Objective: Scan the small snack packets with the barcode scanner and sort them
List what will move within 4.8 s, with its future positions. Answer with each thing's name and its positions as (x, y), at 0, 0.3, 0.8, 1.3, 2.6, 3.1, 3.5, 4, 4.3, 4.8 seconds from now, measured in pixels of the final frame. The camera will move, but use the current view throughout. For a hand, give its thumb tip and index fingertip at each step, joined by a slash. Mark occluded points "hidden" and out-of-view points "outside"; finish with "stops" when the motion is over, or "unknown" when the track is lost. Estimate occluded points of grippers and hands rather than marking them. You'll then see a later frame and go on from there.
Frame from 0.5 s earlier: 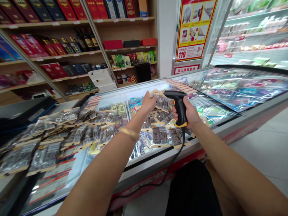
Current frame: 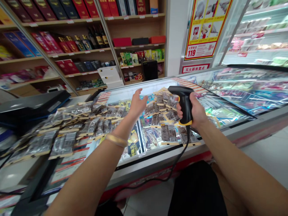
black and yellow barcode scanner: (184, 103) (147, 111) (135, 120) (136, 119) (130, 126) (172, 106) (184, 109) (167, 107) (135, 109) (136, 117)
small clear snack packet with tan edges: hidden (119, 128) (120, 126) (110, 124) (95, 120) (137, 107) (156, 113) (148, 123) hidden hidden
left hand: (146, 97)/(142, 89) (115, 107)/(114, 103) (128, 129)/(118, 121) (118, 121)/(110, 113) (103, 110)/(101, 112) (140, 98)/(139, 100) (153, 107)/(148, 98) (127, 105)/(126, 97) (119, 110)/(118, 106) (127, 119)/(119, 107)
right hand: (190, 89)/(176, 100) (149, 94)/(139, 108) (134, 106)/(128, 118) (135, 105)/(130, 117) (123, 115)/(123, 127) (176, 91)/(164, 103) (190, 95)/(176, 106) (172, 91)/(159, 104) (135, 94)/(125, 107) (135, 101)/(129, 113)

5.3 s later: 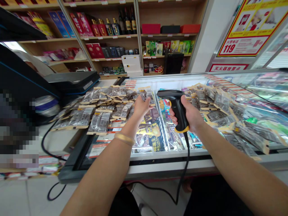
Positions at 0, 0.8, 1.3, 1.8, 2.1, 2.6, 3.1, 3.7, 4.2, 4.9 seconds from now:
black and yellow barcode scanner: (177, 108) (174, 111) (179, 107) (228, 107) (230, 110) (179, 107) (152, 116) (158, 112) (184, 107) (185, 113)
small clear snack packet with tan edges: (147, 98) (146, 95) (150, 97) (171, 103) (183, 107) hidden hidden hidden hidden hidden
small clear snack packet with tan edges: hidden hidden hidden hidden hidden hidden (128, 111) (128, 102) (151, 95) (152, 95)
left hand: (151, 98)/(148, 98) (150, 92)/(148, 97) (152, 94)/(151, 96) unknown
right hand: (180, 90)/(166, 103) (175, 94)/(164, 107) (183, 89)/(169, 102) (243, 90)/(214, 102) (244, 93)/(216, 104) (185, 87)/(168, 102) (151, 101)/(142, 114) (160, 95)/(149, 109) (188, 92)/(174, 105) (186, 100)/(176, 113)

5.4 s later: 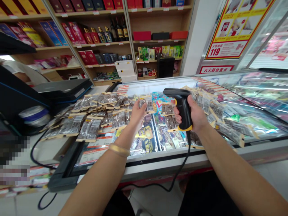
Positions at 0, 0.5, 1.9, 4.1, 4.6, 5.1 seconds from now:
black and yellow barcode scanner: (183, 106) (210, 106) (142, 122) (169, 119) (220, 102) (229, 106)
small clear snack packet with tan edges: (146, 104) (176, 105) hidden hidden hidden hidden
small clear snack packet with tan edges: hidden hidden (124, 117) hidden (166, 92) hidden
left hand: (147, 102)/(144, 98) (174, 106)/(173, 97) (130, 120)/(120, 111) unknown
right hand: (185, 91)/(170, 104) (220, 91)/(198, 102) (140, 107)/(132, 118) (166, 104)/(161, 118) (234, 85)/(206, 98) (243, 90)/(218, 102)

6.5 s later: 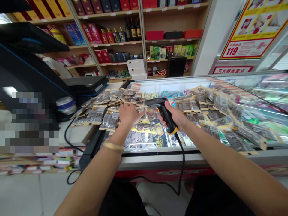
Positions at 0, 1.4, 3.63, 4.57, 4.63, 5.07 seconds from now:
black and yellow barcode scanner: (164, 112) (178, 115) (240, 107) (149, 125) (149, 125) (156, 122)
small clear snack packet with tan edges: (139, 112) (146, 108) (185, 101) hidden hidden hidden
small clear snack packet with tan edges: (110, 120) (110, 120) (110, 120) (111, 119) (111, 119) (114, 113)
left hand: (145, 111)/(134, 108) (145, 106)/(143, 103) (175, 98)/(174, 91) (120, 123)/(108, 115) (119, 123)/(108, 114) (120, 114)/(115, 110)
right hand: (164, 98)/(156, 111) (177, 100)/(168, 112) (251, 90)/(224, 103) (147, 112)/(140, 125) (147, 112)/(140, 125) (154, 107)/(147, 120)

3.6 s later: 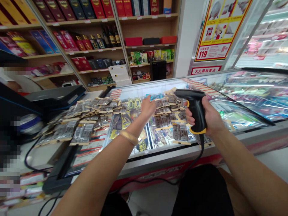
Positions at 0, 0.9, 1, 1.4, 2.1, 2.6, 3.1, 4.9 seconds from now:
black and yellow barcode scanner: (196, 108) (124, 134) (124, 134) (128, 130) (153, 127) (152, 127) (182, 111) (101, 139)
small clear snack packet with tan edges: (83, 133) (85, 133) (85, 133) (85, 128) (127, 114) (127, 113) hidden hidden
small clear snack packet with tan edges: (65, 131) (65, 131) (65, 131) (65, 131) (65, 131) (65, 131) (65, 131) (71, 133)
left hand: (151, 103)/(150, 96) (96, 135)/(83, 129) (96, 135)/(82, 128) (93, 126)/(89, 123) (125, 112)/(127, 114) (125, 112)/(128, 112) unknown
right hand: (200, 93)/(185, 105) (120, 121)/(114, 135) (120, 121)/(115, 135) (125, 116)/(120, 129) (149, 113)/(144, 124) (149, 114)/(144, 127) (185, 96)/(174, 109) (96, 124)/(88, 140)

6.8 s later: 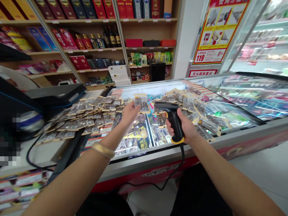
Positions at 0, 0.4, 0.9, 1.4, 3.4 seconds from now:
black and yellow barcode scanner: (173, 119) (211, 107) (206, 109) (196, 107) (154, 121)
small clear snack packet with tan edges: (164, 97) (186, 86) (186, 93) hidden hidden
right hand: (175, 105)/(164, 115) (218, 94)/(202, 104) (213, 97)/(199, 106) (200, 95)/(187, 104) (152, 109)/(145, 119)

